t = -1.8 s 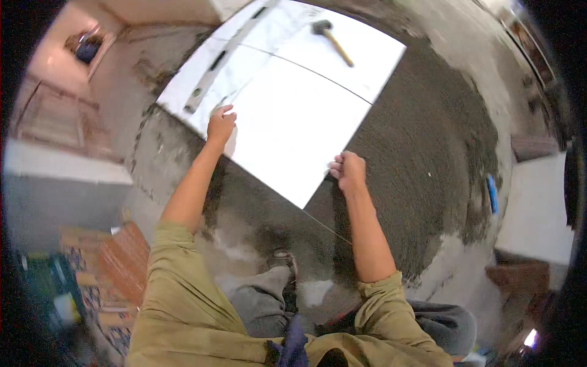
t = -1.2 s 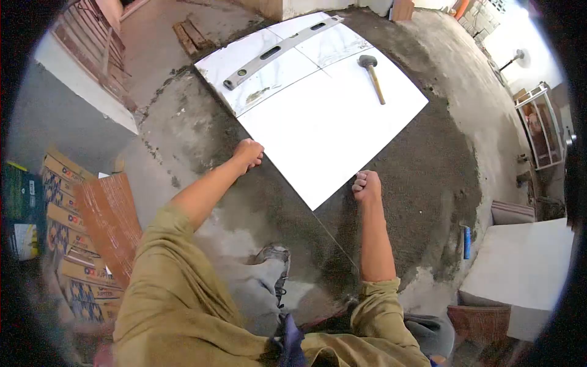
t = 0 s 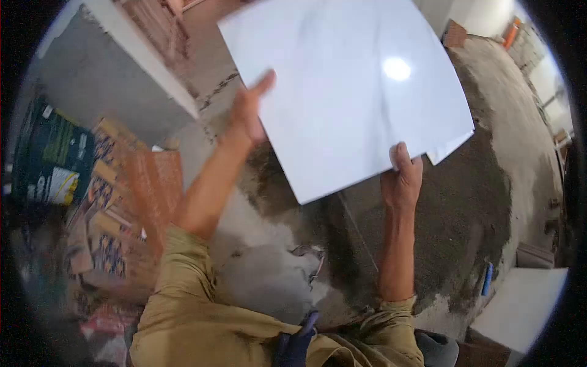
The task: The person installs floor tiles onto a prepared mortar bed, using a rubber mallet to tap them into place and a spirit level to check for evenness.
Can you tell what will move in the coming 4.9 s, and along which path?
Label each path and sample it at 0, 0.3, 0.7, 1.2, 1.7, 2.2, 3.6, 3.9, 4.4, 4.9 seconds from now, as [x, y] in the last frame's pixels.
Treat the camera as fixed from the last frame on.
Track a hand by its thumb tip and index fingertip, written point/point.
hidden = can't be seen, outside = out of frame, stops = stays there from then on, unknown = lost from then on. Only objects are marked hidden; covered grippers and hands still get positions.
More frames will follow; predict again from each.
white marble-pattern floor tile: [344, 92] [138, 135] [141, 211] [150, 214] [149, 219] [155, 216] stops
teal bucket with yellow label: hidden [173, 343] [173, 343] [173, 343] [173, 343] hidden [168, 354] [170, 352] [201, 357] [253, 236]
right hand: [400, 149]/[394, 139] [386, 183]/[395, 182] [455, 198]/[453, 192] [462, 208]/[467, 208] [463, 204]/[466, 198] [469, 213]/[469, 213] outside outside [234, 365]/[247, 357] [322, 210]/[329, 202]

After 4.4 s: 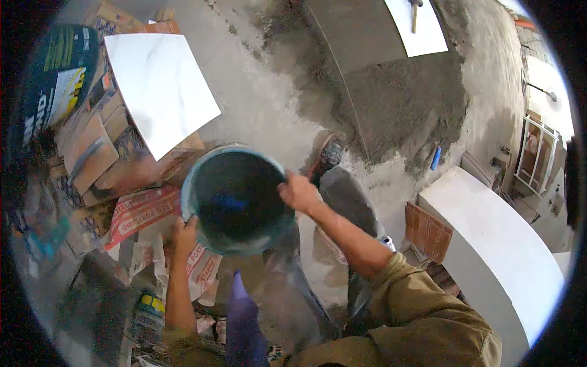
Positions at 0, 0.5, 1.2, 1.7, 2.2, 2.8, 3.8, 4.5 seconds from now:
teal bucket with yellow label: [238, 200] [292, 75] outside outside outside outside stops
blue sponge: [227, 202] [227, 202] hidden hidden hidden hidden outside [379, 60]
left hand: [193, 220]/[188, 221] [239, 78]/[232, 77] outside outside outside outside outside [386, 71]/[384, 66]
right hand: [282, 186]/[288, 178] [355, 64]/[356, 60] outside [453, 111]/[450, 110] [432, 75]/[434, 77] [441, 138]/[440, 142] [439, 112]/[438, 112] [441, 133]/[440, 132]

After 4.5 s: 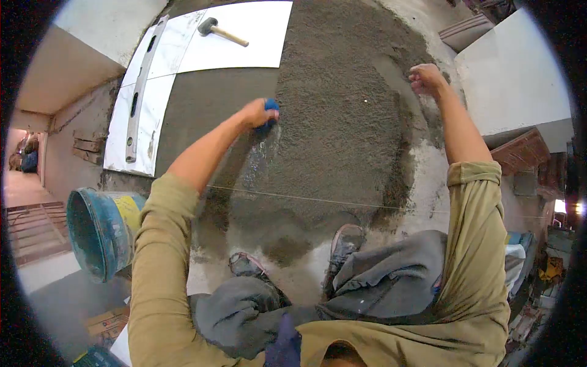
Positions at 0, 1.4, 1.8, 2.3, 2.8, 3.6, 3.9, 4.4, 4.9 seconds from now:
blue sponge: [269, 114] [184, 74] [144, 106] [87, 175] [93, 184] [105, 201] [233, 186] [175, 180] [152, 173]
left hand: [280, 121]/[274, 117] [186, 75]/[185, 74] [242, 197]/[238, 192] [75, 166]/[86, 157] [114, 231]/[113, 230] [91, 189]/[110, 170] [241, 176]/[248, 169] [179, 182]/[173, 171] [161, 171]/[159, 167]
right hand: [411, 69]/[410, 70] [438, 87]/[438, 89] [380, 52]/[384, 56] [411, 61]/[410, 61] [442, 44]/[443, 46] [415, 65]/[416, 67] [431, 79]/[431, 81] [422, 77]/[421, 78] [421, 82]/[421, 82]

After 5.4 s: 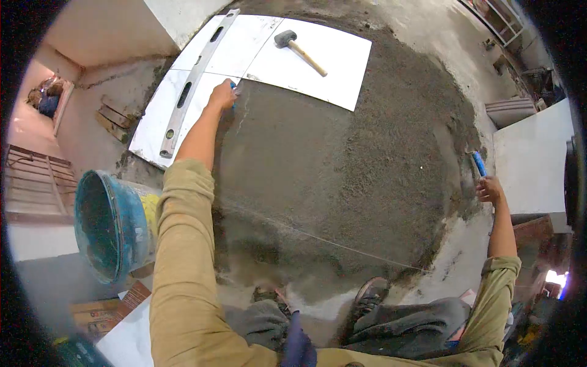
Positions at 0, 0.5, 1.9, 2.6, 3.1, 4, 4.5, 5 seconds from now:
blue sponge: [233, 90] hidden [92, 225] [236, 190] [245, 122] [180, 112] [122, 175] [93, 222]
left hand: [234, 91]/[232, 86] [230, 200]/[218, 203] [82, 221]/[88, 213] [249, 201]/[246, 185] [251, 120]/[250, 111] [190, 107]/[169, 91] [115, 209]/[112, 209] [83, 217]/[89, 210]
right hand: [480, 178]/[479, 181] [459, 146]/[459, 147] [468, 160]/[467, 160] [471, 162]/[470, 164] [458, 156]/[458, 158] [458, 157]/[457, 157] [453, 155]/[453, 153] [464, 165]/[464, 167]

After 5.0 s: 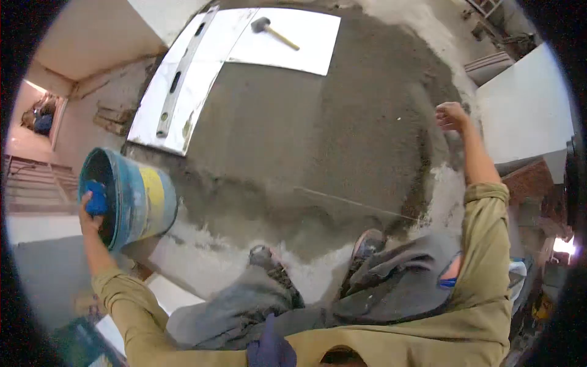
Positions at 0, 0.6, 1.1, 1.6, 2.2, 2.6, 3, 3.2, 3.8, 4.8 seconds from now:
blue sponge: [95, 197] [237, 155] [245, 79] [202, 85] [126, 108] [104, 156] [94, 192] [76, 174] [259, 147] [295, 109]
left hand: [87, 192]/[93, 188] [249, 159]/[246, 152] [242, 76]/[242, 70] [264, 69]/[260, 69] [132, 98]/[127, 93] [119, 189]/[119, 192] [86, 189]/[93, 183] [61, 170]/[75, 153] [267, 153]/[258, 147] [304, 104]/[292, 105]
right hand: [437, 107]/[438, 109] [445, 110]/[445, 112] [434, 104]/[433, 106] [442, 116]/[441, 120] [422, 95]/[422, 97] [444, 113]/[443, 115] [438, 105]/[437, 107] [444, 110]/[443, 110] [445, 108]/[444, 110] [431, 101]/[431, 102]

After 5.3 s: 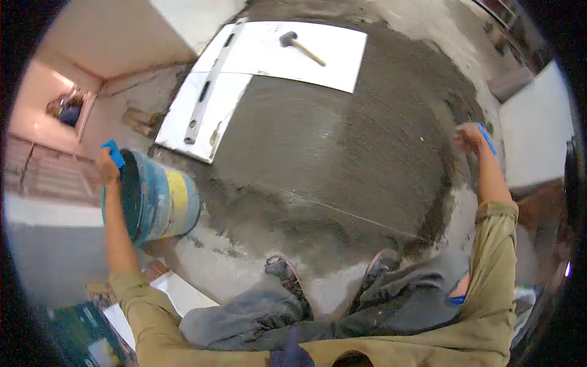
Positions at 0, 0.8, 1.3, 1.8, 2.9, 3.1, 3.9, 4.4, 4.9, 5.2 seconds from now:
teal bucket with yellow label: [151, 196] [151, 196] [151, 196] [151, 196] [151, 196] [151, 196] [118, 191] [116, 195] [118, 200] [111, 210]
blue sponge: [114, 154] [121, 191] [233, 182] [243, 180] [254, 161] [257, 157] [137, 212] stops
silver spirit level: [211, 81] [211, 81] [211, 81] [211, 81] [211, 81] [211, 81] [211, 81] [222, 65] [254, 64] [219, 77]
left hand: [111, 147]/[115, 150] [112, 189]/[120, 182] [244, 191]/[240, 182] [259, 180]/[254, 177] [302, 119]/[294, 121] [261, 162]/[253, 155] [143, 184]/[138, 181] [139, 185]/[135, 184] [127, 184]/[117, 178] [127, 149]/[120, 139]
right hand: [456, 128]/[456, 131] [456, 122]/[456, 126] [461, 128]/[461, 131] [462, 129]/[461, 131] [436, 121]/[435, 122] [433, 122]/[434, 122] [173, 127]/[191, 107] [198, 106]/[199, 111] [298, 120]/[302, 126] [285, 139]/[297, 147]

